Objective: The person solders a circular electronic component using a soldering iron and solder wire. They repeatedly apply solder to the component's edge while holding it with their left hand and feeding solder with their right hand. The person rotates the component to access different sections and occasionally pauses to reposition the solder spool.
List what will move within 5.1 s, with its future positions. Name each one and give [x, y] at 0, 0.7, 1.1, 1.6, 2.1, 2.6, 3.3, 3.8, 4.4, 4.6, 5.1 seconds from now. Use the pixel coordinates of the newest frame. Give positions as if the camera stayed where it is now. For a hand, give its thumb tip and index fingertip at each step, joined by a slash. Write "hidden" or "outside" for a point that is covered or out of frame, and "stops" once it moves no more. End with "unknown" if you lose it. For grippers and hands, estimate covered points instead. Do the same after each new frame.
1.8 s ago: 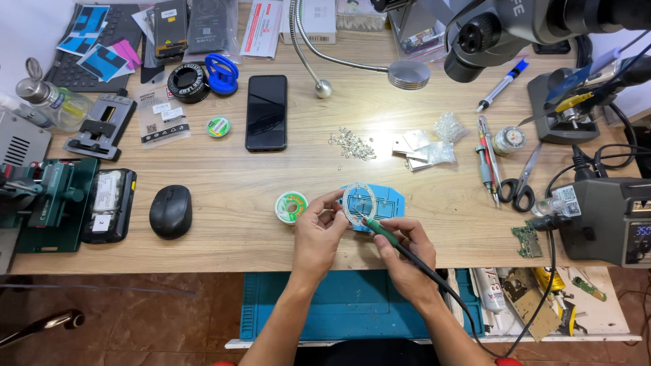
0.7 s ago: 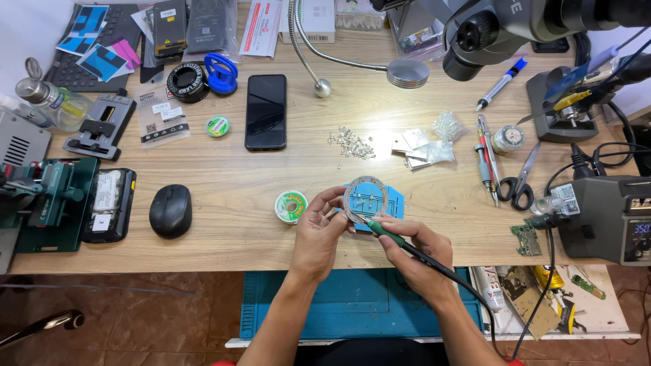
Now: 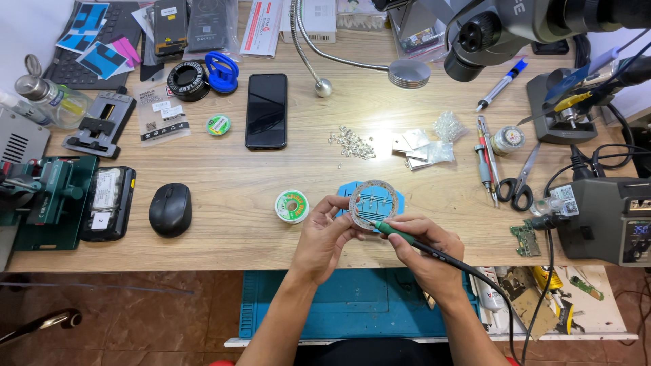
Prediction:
ring-shaped circuit board: [373, 204] [372, 202] [373, 201] [373, 199] [362, 207] [358, 212] [356, 213] [356, 213] [364, 212] [364, 200] [362, 197]
green-handled soldering iron: [413, 241] [414, 238] [413, 240] [415, 235] [401, 227] [411, 247] [406, 251] [403, 253] [409, 256] [409, 244] [405, 241]
left hand: [355, 214]/[354, 201] [353, 216]/[352, 202] [351, 217]/[353, 200] [354, 213]/[355, 198] [348, 219]/[349, 201] [352, 217]/[354, 198] [344, 220]/[346, 198] [345, 221]/[346, 200] [346, 218]/[352, 199] [347, 209]/[349, 189] [346, 206]/[346, 186]
right hand: [391, 235]/[393, 224] [392, 233]/[395, 223] [389, 234]/[394, 224] [391, 227]/[394, 218] [377, 227]/[381, 201] [393, 241]/[391, 219] [388, 245]/[380, 230] [384, 247]/[376, 232] [389, 248]/[386, 230] [389, 234]/[382, 219] [383, 233]/[380, 219]

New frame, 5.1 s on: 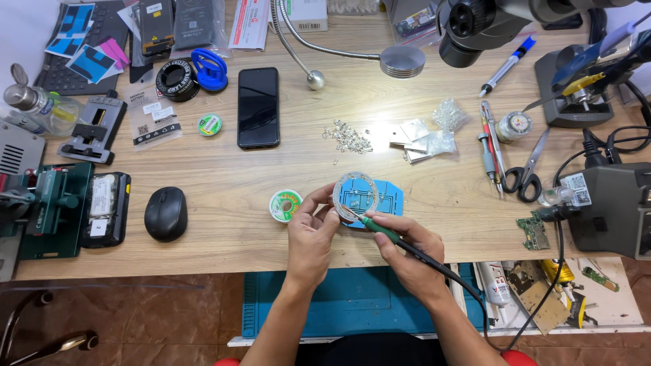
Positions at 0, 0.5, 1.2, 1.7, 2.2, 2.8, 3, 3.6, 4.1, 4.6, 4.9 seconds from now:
ring-shaped circuit board: [355, 196] [360, 196] [361, 197] [362, 194] [353, 197] [347, 198] [348, 199] [351, 197] [351, 197] [364, 209] [364, 209]
green-handled soldering iron: [399, 242] [400, 241] [400, 239] [402, 236] [412, 238] [402, 240] [394, 248] [383, 255] [384, 259] [399, 219] [398, 216]
left hand: [338, 207]/[338, 185] [343, 210]/[341, 184] [341, 209]/[341, 182] [342, 209]/[339, 179] [340, 212]/[335, 180] [338, 214]/[331, 180] [338, 214]/[332, 182] [335, 211]/[334, 184] [334, 210]/[332, 184] [350, 225]/[346, 187] [349, 224]/[351, 200]
right hand: [376, 234]/[372, 219] [377, 233]/[377, 216] [377, 230]/[377, 216] [381, 228]/[381, 214] [396, 229]/[393, 217] [382, 234]/[382, 220] [368, 240]/[369, 227] [363, 249]/[364, 236] [362, 256]/[363, 235] [352, 236]/[375, 201] [353, 237]/[379, 198]

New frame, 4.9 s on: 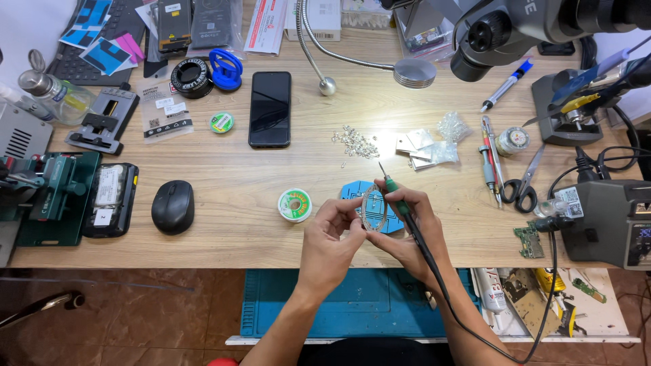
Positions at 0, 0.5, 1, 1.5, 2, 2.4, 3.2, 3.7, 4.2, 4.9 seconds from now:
green-handled soldering iron: [408, 216] [412, 212] [412, 212] [419, 230] [417, 243] [422, 233] [418, 200] [394, 218] [403, 213] [400, 216]
white solder wire spool with green label: [295, 204] [295, 204] [295, 204] [295, 204] [295, 204] [295, 204] [323, 223] [313, 220] [318, 223] [327, 230]
left hand: [359, 222]/[362, 199] [360, 218]/[353, 176] [365, 219]/[363, 193] [350, 209]/[349, 201] [353, 214]/[355, 198] [355, 213]/[357, 200] [331, 224]/[341, 199] [332, 203]/[332, 203] [334, 214]/[336, 212] [343, 221]/[342, 220]
right hand: [364, 235]/[390, 198] [365, 231]/[393, 195] [365, 231]/[394, 193] [410, 227]/[410, 193] [400, 233]/[405, 231] [408, 231]/[408, 210] [385, 204]/[392, 189] [371, 222]/[376, 212] [374, 212]/[384, 214] [366, 230]/[377, 213]

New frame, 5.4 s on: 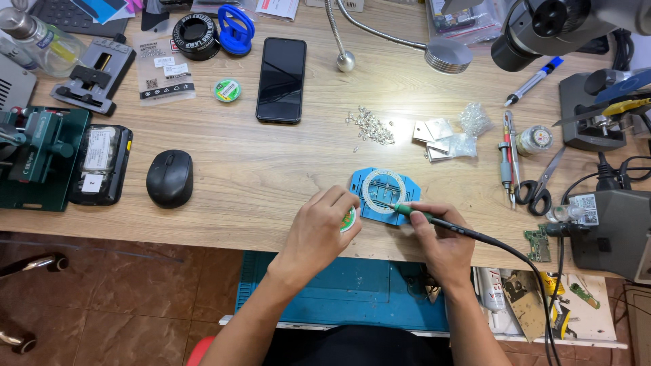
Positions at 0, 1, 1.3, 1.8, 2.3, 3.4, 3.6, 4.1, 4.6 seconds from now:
green-handled soldering iron: [432, 220] [425, 227] [425, 228] [425, 228] [426, 229] [421, 211] [406, 197] [422, 203] [424, 255]
white solder wire spool with green label: [345, 218] [351, 215] [351, 214] [350, 214] [351, 214] [327, 199] [317, 192] stops
left hand: [359, 212]/[358, 209] [363, 209]/[362, 204] [363, 210]/[362, 203] [362, 213]/[362, 205] [365, 210]/[363, 204] [340, 194]/[350, 175] [351, 202]/[354, 177] [372, 211]/[374, 186] [368, 206]/[373, 186]
right hand: [409, 215]/[411, 205] [401, 216]/[403, 210] [401, 217]/[403, 210] [401, 217]/[403, 212] [402, 218]/[404, 213] [399, 208]/[401, 194] [371, 215]/[390, 184] [383, 218]/[409, 177] [408, 246]/[412, 240]

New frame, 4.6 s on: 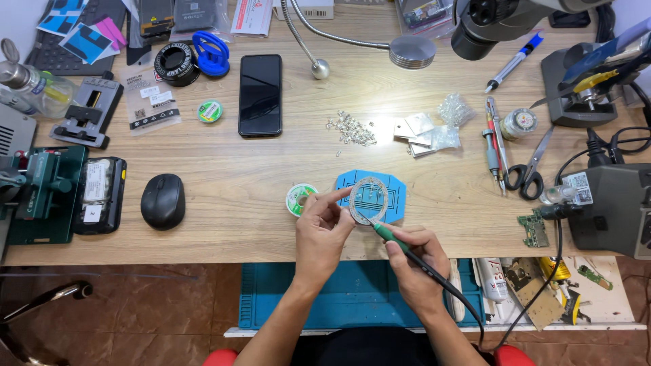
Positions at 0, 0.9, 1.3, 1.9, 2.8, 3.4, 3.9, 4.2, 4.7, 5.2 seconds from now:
green-handled soldering iron: [407, 251] [409, 238] [410, 237] [411, 211] [399, 214] [415, 238] stops
left hand: [348, 208]/[351, 187] [353, 199]/[355, 185] [347, 196]/[353, 189] [354, 202]/[365, 170] [358, 205]/[356, 181] [351, 202]/[350, 181] [351, 202]/[350, 183] [351, 203]/[351, 184] [351, 203]/[351, 185] [350, 201]/[351, 194]
right hand: [390, 243]/[394, 237] [391, 229]/[398, 226] [390, 228]/[397, 226] [396, 207]/[392, 192] [380, 205]/[378, 188] [393, 230]/[398, 221] [389, 235]/[394, 224] stops

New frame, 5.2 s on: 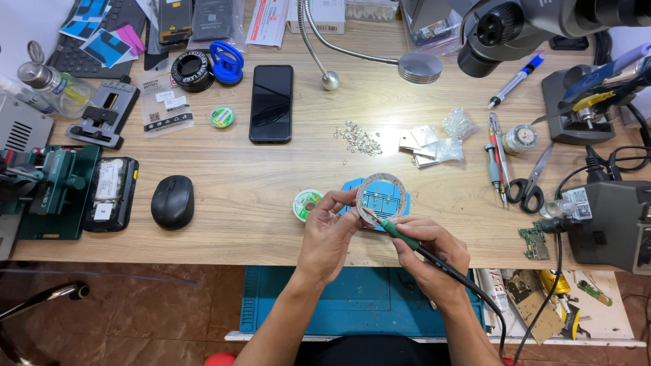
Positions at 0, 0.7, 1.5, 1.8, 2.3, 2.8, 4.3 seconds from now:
ring-shaped circuit board: [381, 199] [382, 203] [365, 209] [386, 198] [384, 205] [385, 208] [387, 200]
green-handled soldering iron: [419, 248] [420, 251] [392, 212] [413, 202] [412, 207] [409, 208] [429, 248]
left hand: [358, 207]/[359, 200] [360, 210]/[358, 201] [341, 195]/[346, 180] [340, 194]/[345, 180] [371, 217]/[371, 189] [368, 217]/[368, 193] [366, 213]/[369, 199]
right hand: [393, 241]/[399, 230] [394, 245]/[401, 234] [354, 232]/[376, 191] [367, 218]/[399, 180] [367, 234]/[396, 191] [372, 236]/[394, 192] [416, 243]/[414, 234]

